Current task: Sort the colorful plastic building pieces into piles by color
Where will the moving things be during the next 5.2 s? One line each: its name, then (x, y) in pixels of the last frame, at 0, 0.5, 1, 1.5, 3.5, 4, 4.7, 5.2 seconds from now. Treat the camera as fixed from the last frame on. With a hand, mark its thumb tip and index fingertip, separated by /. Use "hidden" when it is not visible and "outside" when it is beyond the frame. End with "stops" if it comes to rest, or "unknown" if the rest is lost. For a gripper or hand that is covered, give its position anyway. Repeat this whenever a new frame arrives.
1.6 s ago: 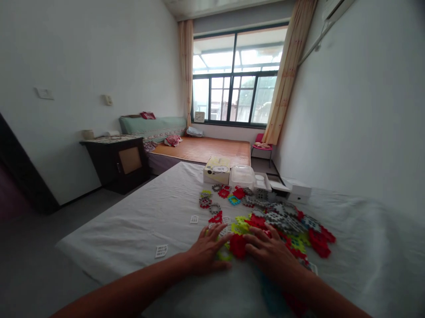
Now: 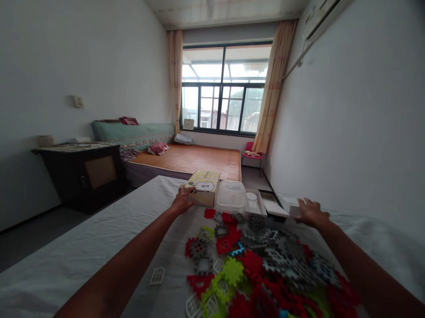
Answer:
pile of colorful plastic building pieces: (262, 269) (262, 269) (262, 269) (262, 269) (254, 287) (249, 295) (236, 287) (235, 283)
left hand: (193, 203)/(195, 188) (189, 204)/(194, 188) (186, 199)/(195, 185) (188, 204)/(192, 187) (238, 222)/(239, 225) (218, 253)/(228, 245) (199, 302)/(211, 272) outside
right hand: (288, 210)/(289, 196) (229, 205)/(229, 194) (261, 210)/(256, 200) (263, 210)/(259, 207) outside (304, 277)/(296, 249) (290, 268)/(280, 256) unknown

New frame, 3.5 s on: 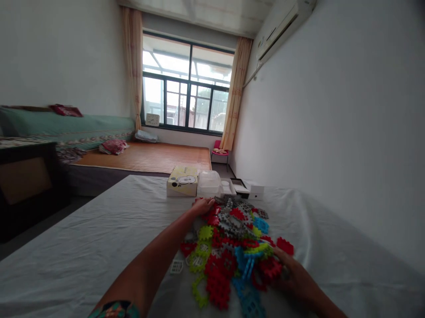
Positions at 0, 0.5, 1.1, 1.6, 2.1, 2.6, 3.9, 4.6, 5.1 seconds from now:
pile of colorful plastic building pieces: (229, 247) (232, 252) (226, 254) (223, 245) (219, 235) (218, 240) (213, 242) stops
gray square frame piece: hidden (293, 299) (293, 299) (293, 299) (293, 299) (256, 257) (242, 228) (262, 210) (262, 210)
lime green gear piece: hidden hidden hidden hidden hidden (244, 221) (244, 221) (245, 221) (262, 206)
left hand: (217, 202)/(217, 205) (208, 218)/(213, 214) (197, 253)/(203, 232) (251, 316)/(258, 313) (238, 293)/(249, 280) (214, 310)/(226, 267) (261, 308)/(266, 301) (256, 291)/(264, 288) (183, 206)/(184, 200)
right hand: (273, 281)/(267, 251) (258, 218)/(254, 207) (251, 220)/(246, 217) unknown

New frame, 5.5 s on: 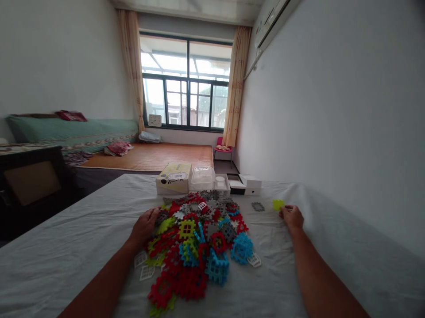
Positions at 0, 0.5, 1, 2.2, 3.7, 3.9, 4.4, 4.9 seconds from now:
gray square frame piece: (258, 207) (258, 207) (258, 207) (258, 207) hidden hidden hidden (247, 206)
lime green gear piece: (278, 205) (283, 208) (286, 211) stops
lime green square piece: (187, 229) (187, 229) (187, 229) (286, 209) stops
right hand: (281, 206)/(284, 206) (283, 210)/(282, 206) (207, 223)/(201, 213) (290, 206)/(293, 205) (266, 209)/(261, 204) (255, 204)/(251, 197) (245, 203)/(238, 198) (249, 209)/(247, 205)

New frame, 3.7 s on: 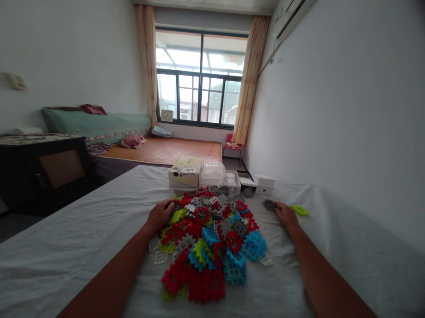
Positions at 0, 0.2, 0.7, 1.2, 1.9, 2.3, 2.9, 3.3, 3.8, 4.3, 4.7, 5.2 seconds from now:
gray plastic piece: hidden hidden hidden hidden hidden (240, 208) (256, 202) (278, 205) (276, 208) (276, 208) (276, 208) hidden
gray plastic piece: hidden hidden hidden hidden hidden hidden hidden hidden hidden (228, 211) (237, 205) (268, 201)
left hand: (174, 204)/(176, 201) (174, 204)/(176, 202) (174, 204)/(176, 202) (174, 204)/(177, 203) (175, 205)/(177, 203) (174, 205)/(178, 203) (175, 206)/(178, 203) (174, 205)/(178, 203) (185, 213)/(187, 207) (174, 201)/(178, 204) stops
right hand: (277, 208)/(272, 203) (266, 203)/(262, 195) (255, 201)/(248, 195) (260, 207)/(258, 203) (252, 243)/(245, 230) (243, 211)/(238, 205) (252, 202)/(253, 197) (281, 205)/(280, 201) (258, 205)/(256, 199) (230, 211)/(226, 205) (242, 204)/(241, 203) (275, 202)/(275, 203)

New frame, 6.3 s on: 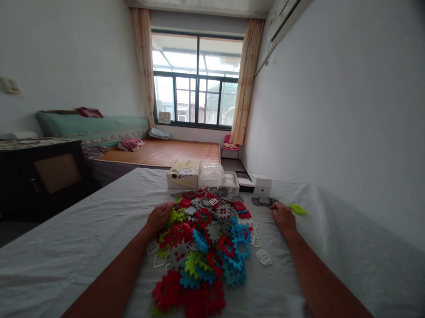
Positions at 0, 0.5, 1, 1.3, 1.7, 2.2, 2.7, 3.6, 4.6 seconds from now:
gray plastic piece: hidden (232, 208) (278, 213) stops
gray gear piece: hidden hidden hidden (223, 210) (221, 211) (265, 204) (264, 203) hidden hidden
right hand: (275, 210)/(270, 209) (234, 210)/(232, 206) (283, 208)/(284, 211) (248, 206)/(244, 203) (223, 219)/(219, 214) (270, 206)/(271, 205) (247, 209)/(243, 208) (265, 202)/(267, 203) (228, 231)/(225, 222)

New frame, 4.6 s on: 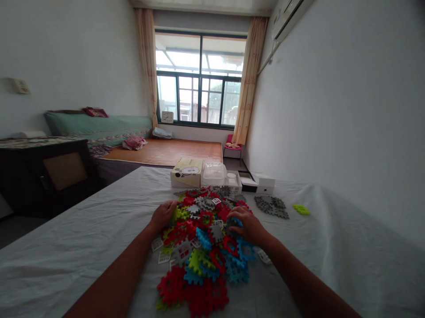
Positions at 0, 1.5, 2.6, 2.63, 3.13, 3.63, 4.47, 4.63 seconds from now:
gray plastic piece: hidden hidden hidden hidden (199, 215) (212, 218) (273, 204) (270, 204)
left hand: (178, 201)/(181, 205) (195, 214)/(197, 205) (184, 197)/(188, 196) (184, 197)/(187, 196) (196, 220)/(198, 215) (206, 218)/(209, 216) (171, 209)/(169, 205) (174, 218)/(173, 206)
right hand: (231, 229)/(228, 220) (251, 209)/(248, 205) (280, 201)/(280, 202) (281, 201)/(281, 202) (261, 203)/(259, 198) (222, 222)/(218, 215) (276, 203)/(277, 197) (271, 203)/(272, 196)

